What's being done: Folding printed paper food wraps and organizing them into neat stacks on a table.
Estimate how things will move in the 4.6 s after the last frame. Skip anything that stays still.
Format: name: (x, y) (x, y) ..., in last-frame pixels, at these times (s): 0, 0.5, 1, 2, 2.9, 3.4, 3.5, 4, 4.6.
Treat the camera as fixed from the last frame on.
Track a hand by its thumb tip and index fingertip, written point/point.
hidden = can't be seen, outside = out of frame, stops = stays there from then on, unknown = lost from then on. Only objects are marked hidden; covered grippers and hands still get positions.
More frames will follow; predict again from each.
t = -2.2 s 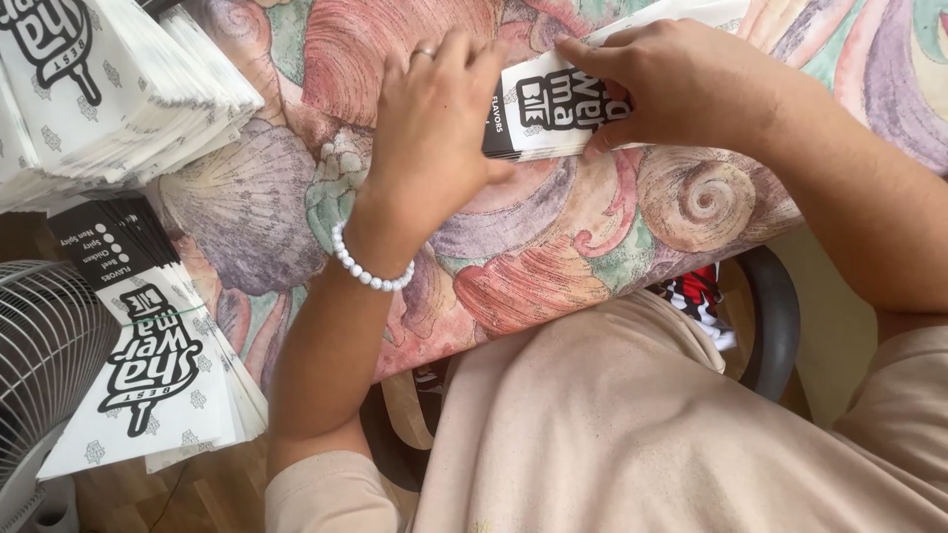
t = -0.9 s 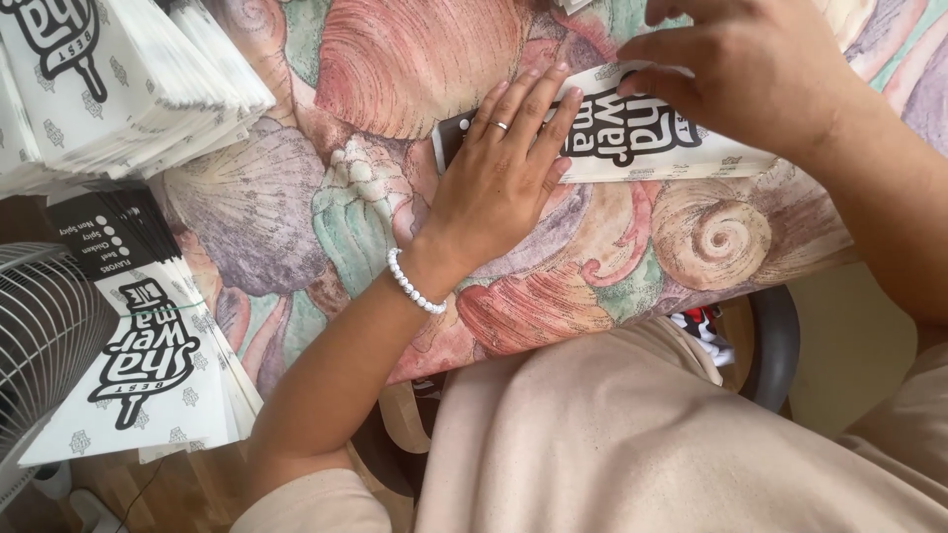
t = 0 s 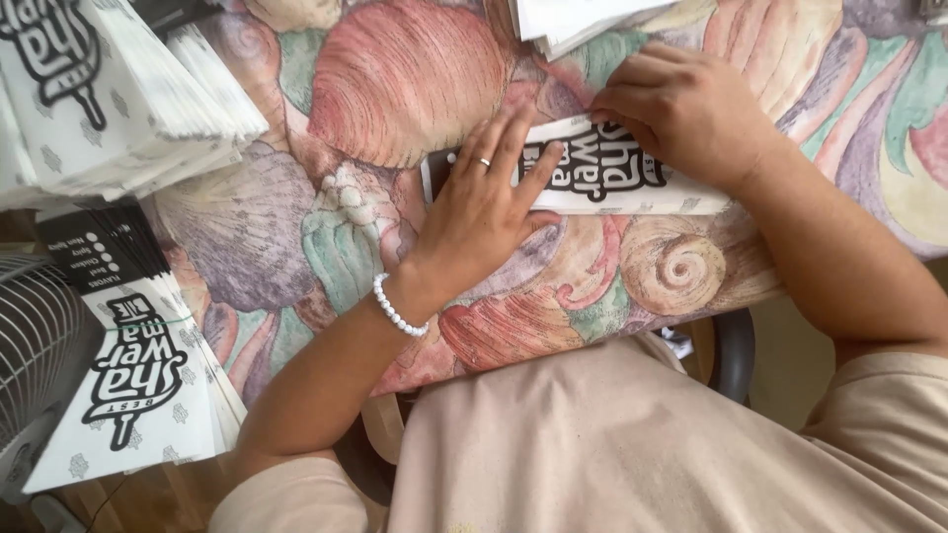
left hand: (561, 215)/(560, 139) (559, 216)/(534, 169) (552, 206)/(533, 189) (533, 188)/(545, 124) (531, 188)/(542, 124) (534, 188)/(542, 123) (533, 189)/(544, 124) (547, 206)/(513, 190) (515, 222)/(513, 128)
right hand: (598, 110)/(598, 110) (607, 227)/(574, 97) (605, 203)/(588, 126) (606, 172)/(583, 116) (697, 115)/(709, 94) (620, 133)/(618, 109) (686, 110)/(730, 139) (602, 231)/(592, 95) (603, 193)/(579, 88)

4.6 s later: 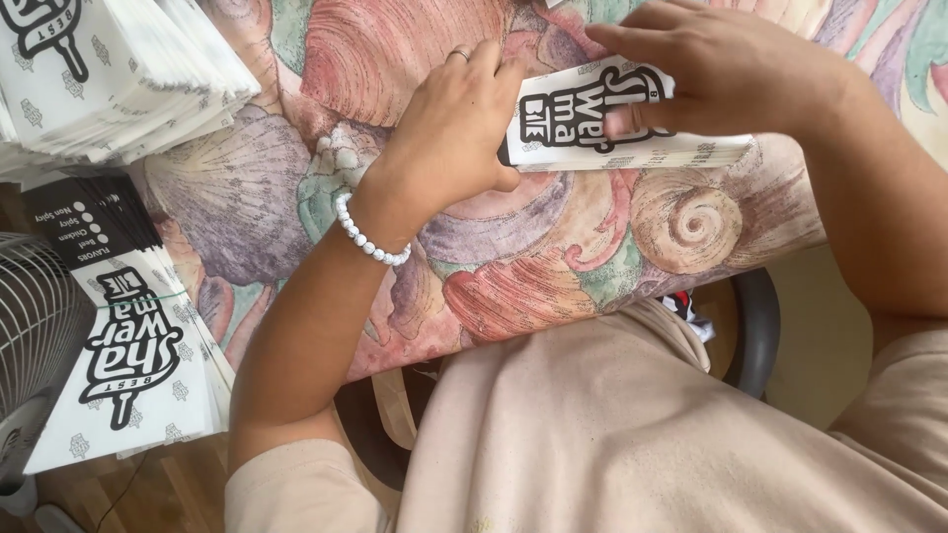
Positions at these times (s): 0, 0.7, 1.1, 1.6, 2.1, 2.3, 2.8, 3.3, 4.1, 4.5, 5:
loose stack of folded printed wraps: (592, 116) (543, 35) (570, 26) (502, 95) (359, 387) (394, 457) (431, 447) (551, 148) (592, 61) (611, 22) (625, 24)
bundle of printed wraps with green rubber band: (127, 323) (127, 323) (127, 323) (127, 323) (127, 323) (127, 323) (127, 323) (149, 328) outside (281, 75) (342, 59)
left hand: (521, 183)/(516, 79) (561, 124)/(477, 13) (569, 101)/(501, 70) (526, 149)/(499, 105) (370, 373)/(426, 380) outside/(386, 487) (280, 491)/(380, 429) (137, 332)/(82, 319) (70, 306)/outside (244, 45)/(209, 29) (358, 45)/(338, 27)
right hand: (613, 139)/(584, 32) (587, 10)/outside (594, 82)/outside (612, 137)/(571, 28) (462, 363)/(443, 353) (475, 323)/(493, 338) (488, 330)/(491, 343) (557, 120)/(558, 119) unknown

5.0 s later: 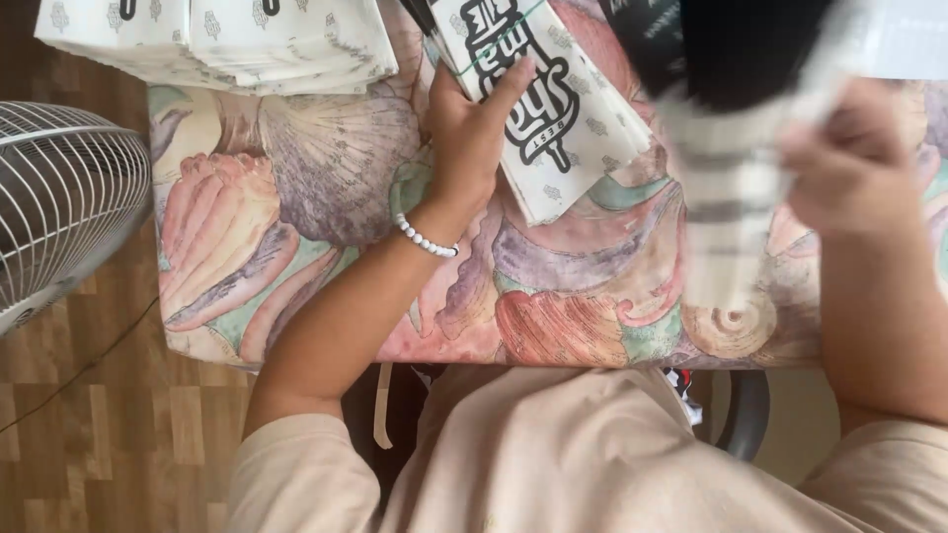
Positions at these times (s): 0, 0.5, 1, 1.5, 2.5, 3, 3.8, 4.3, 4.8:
loose stack of folded printed wraps: (741, 126) (648, 175) (660, 191) (640, 196) (616, 199) (609, 195) (569, 180) (552, 174) (547, 174)
bundle of printed wraps with green rubber band: (511, 74) (500, 90) (504, 123) (498, 124) (498, 124) (498, 124) (498, 124) (492, 141) (500, 148)
left hand: (524, 67)/(506, 45) (492, 75)/(500, 61) (497, 111)/(488, 97) (504, 77)/(499, 90) (502, 104)/(501, 77) (504, 124)/(501, 91) (518, 103)/(505, 52) (514, 103)/(497, 42) (527, 92)/(536, 63)
right hand: (775, 146)/(758, 148) (671, 165)/(665, 163) (683, 181)/(647, 166) (657, 185)/(620, 170) (637, 180)/(610, 145) (630, 182)/(604, 150) (589, 167)/(568, 124) (560, 152)/(545, 116) (557, 161)/(544, 120)

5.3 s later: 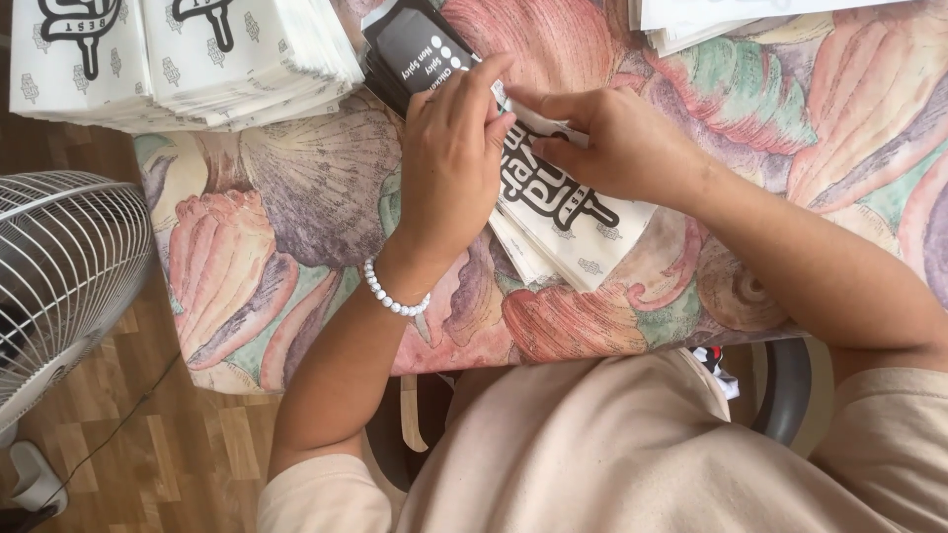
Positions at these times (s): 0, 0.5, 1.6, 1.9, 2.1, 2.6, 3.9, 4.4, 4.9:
bundle of printed wraps with green rubber band: (481, 148) (521, 103) (572, 42) (581, 62) (578, 51) (637, 58) (642, 49) (681, 56) (659, 46)
left hand: (503, 115)/(507, 60) (507, 104)/(429, 52) (577, 78)/(526, 16) (572, 90)/(537, 40) (583, 93)/(538, 23) (608, 104)/outside (584, 84)/(542, 36) (606, 89)/(567, 26) (617, 84)/(555, 4)
right hand: (536, 143)/(511, 89) (551, 103)/(535, 58) (604, 98)/outside (584, 81)/(592, 103) (601, 87)/(614, 23) (621, 95)/(625, 95) (631, 78)/(615, 61) (635, 96)/(631, 100) (645, 82)/(686, 88)

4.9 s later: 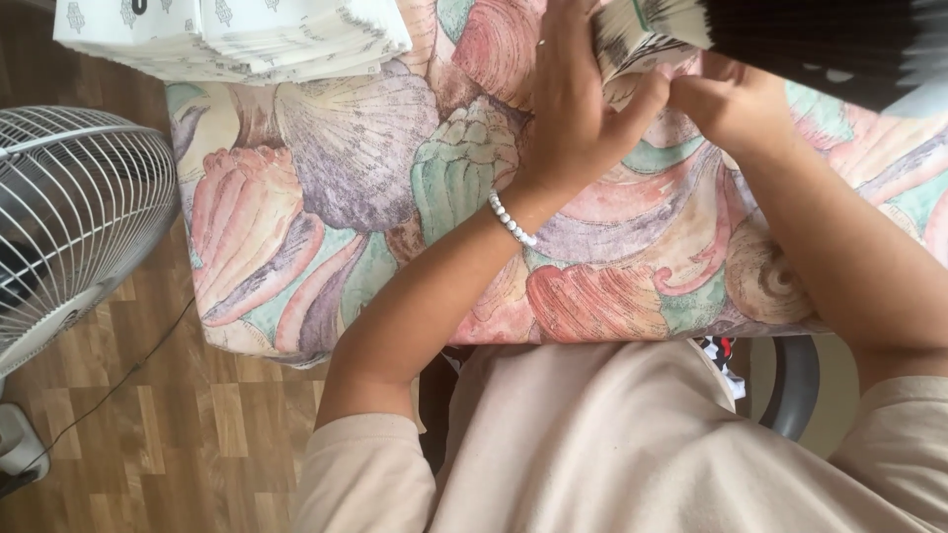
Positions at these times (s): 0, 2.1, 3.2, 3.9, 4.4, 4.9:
bundle of printed wraps with green rubber band: (711, 30) (677, 48) (214, 236) (221, 224) stops
right hand: (682, 74)/(724, 81) (796, 49)/outside (309, 266)/(286, 213) (329, 253)/(292, 220) (335, 260)/(304, 226) (338, 262)/(311, 240)

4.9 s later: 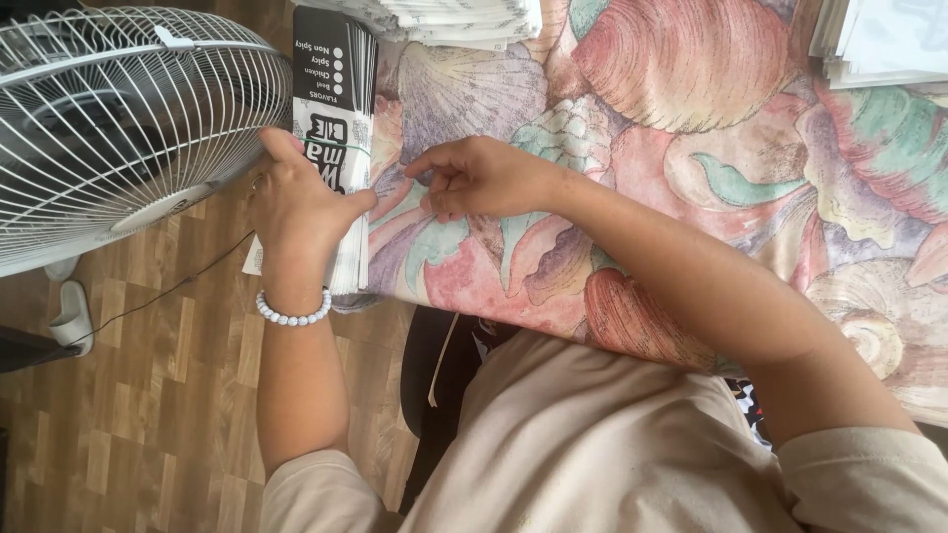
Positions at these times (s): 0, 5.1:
bundle of printed wraps with green rubber band: (329, 154) (393, 155)
left hand: (377, 199)/(301, 152) (807, 96)/(823, 12)
right hand: (431, 211)/(410, 186) outside

